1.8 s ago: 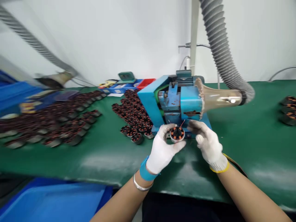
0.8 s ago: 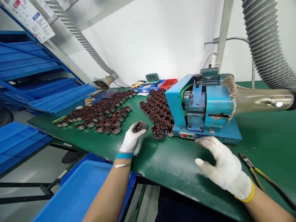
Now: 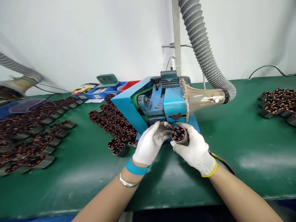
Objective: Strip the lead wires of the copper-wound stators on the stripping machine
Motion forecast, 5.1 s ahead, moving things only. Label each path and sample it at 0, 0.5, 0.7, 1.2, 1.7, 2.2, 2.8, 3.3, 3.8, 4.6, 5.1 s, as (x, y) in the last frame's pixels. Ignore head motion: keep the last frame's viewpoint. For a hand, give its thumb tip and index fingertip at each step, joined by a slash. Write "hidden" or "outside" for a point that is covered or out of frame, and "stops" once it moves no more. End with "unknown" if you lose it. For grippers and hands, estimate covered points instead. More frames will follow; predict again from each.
copper-wound stator: (179, 135) (180, 124) (180, 124) (180, 130) (165, 137) (166, 137) (167, 140) (171, 142) (172, 132) (175, 125) (173, 137)
left hand: (164, 123)/(170, 126) (189, 130)/(184, 122) (188, 128)/(184, 121) (186, 136)/(180, 125) (172, 147)/(167, 127) (169, 146)/(170, 130) (171, 146)/(167, 132) (177, 148)/(171, 134) (184, 136)/(172, 125) (183, 130)/(175, 121) (182, 144)/(172, 128)
right hand: (173, 144)/(176, 126) (173, 130)/(182, 121) (173, 128)/(183, 120) (171, 134)/(181, 123) (176, 150)/(175, 119) (180, 141)/(180, 116) (179, 131)/(179, 127) (179, 131)/(181, 133) (170, 139)/(175, 124) (177, 129)/(176, 119) (171, 148)/(174, 124)

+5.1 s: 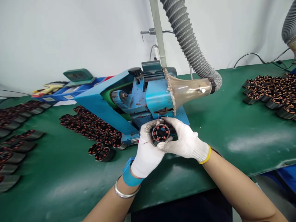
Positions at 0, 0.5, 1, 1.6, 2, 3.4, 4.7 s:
copper-wound stator: (160, 133) (155, 130) (157, 132) (155, 132) (159, 135) (161, 123) outside
left hand: (171, 139)/(158, 124) (165, 136)/(154, 121) (165, 138)/(156, 122) (163, 138)/(155, 123) (166, 138)/(157, 126) (170, 125)/(160, 116) unknown
right hand: (160, 146)/(161, 119) (172, 129)/(168, 116) (172, 134)/(165, 111) (172, 134)/(163, 114) (178, 127)/(170, 112) (157, 129)/(159, 114) (149, 167)/(146, 146)

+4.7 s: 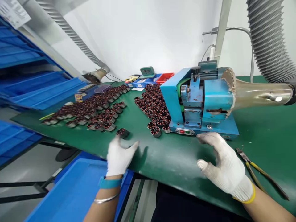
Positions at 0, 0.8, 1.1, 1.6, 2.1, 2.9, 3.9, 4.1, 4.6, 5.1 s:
copper-wound stator: (156, 131) (176, 145) (199, 138) (207, 140) (206, 142) (217, 124) (219, 122) (218, 123) (203, 125) (208, 133)
right hand: (199, 157)/(198, 138) (189, 163)/(188, 145) (195, 154)/(198, 126) (200, 145)/(202, 127) (202, 148)/(202, 130) (210, 127)/(213, 121) (214, 123)/(214, 118) (214, 126)/(214, 119) (226, 123)/(222, 127) (221, 127)/(218, 129)

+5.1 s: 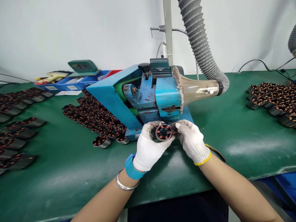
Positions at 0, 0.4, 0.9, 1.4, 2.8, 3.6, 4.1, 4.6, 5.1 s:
copper-wound stator: (164, 133) (165, 137) (164, 133) (169, 124) (177, 133) (170, 125) (170, 119) (172, 119) (149, 145)
left hand: (172, 134)/(159, 125) (171, 138)/(164, 128) (170, 138)/(163, 121) (178, 128)/(168, 117) unknown
right hand: (176, 123)/(176, 126) (170, 134)/(169, 130) (173, 125)/(174, 127) (166, 134)/(167, 121) (177, 123)/(174, 125) (167, 127)/(169, 117) (173, 117)/(168, 112) (175, 120)/(172, 113) (160, 151)/(160, 134)

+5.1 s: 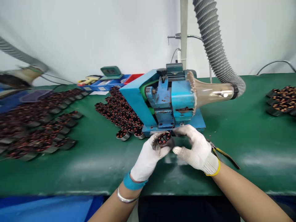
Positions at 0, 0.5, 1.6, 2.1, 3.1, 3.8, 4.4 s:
copper-wound stator: (165, 140) (179, 128) (160, 147) (77, 141) stops
copper-wound stator: (123, 135) (123, 135) (123, 135) (123, 135) (166, 139) (163, 141) (174, 133)
left hand: (173, 146)/(168, 134) (184, 134)/(177, 122) (167, 153)/(159, 141) (119, 146)/(103, 140) (168, 141)/(168, 132) (172, 143)/(163, 134) (181, 138)/(171, 124)
right hand: (173, 147)/(174, 132) (176, 136)/(178, 121) (170, 154)/(170, 135) (169, 151)/(167, 140) (175, 146)/(167, 140) (172, 143)/(171, 136) (171, 144)/(176, 125)

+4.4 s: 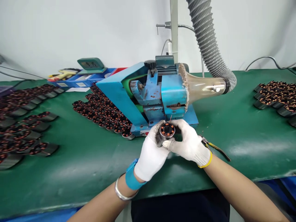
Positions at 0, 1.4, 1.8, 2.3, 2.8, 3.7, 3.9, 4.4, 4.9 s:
copper-wound stator: (167, 131) (172, 127) (168, 127) (162, 121) (172, 117) (175, 126) (173, 130) (169, 124) (170, 116)
left hand: (174, 137)/(163, 121) (180, 131)/(172, 117) (175, 130)/(167, 120) (172, 125)/(160, 112) (181, 122)/(171, 109) (183, 130)/(173, 118) (181, 132)/(172, 122) (178, 128)/(170, 115) (178, 119)/(172, 110)
right hand: (163, 143)/(168, 123) (170, 135)/(172, 119) (175, 131)/(171, 122) (193, 111)/(189, 116) (172, 121)/(173, 111) (174, 130)/(177, 119) (180, 125)/(178, 126) (174, 124)/(175, 117) (176, 114)/(171, 109)

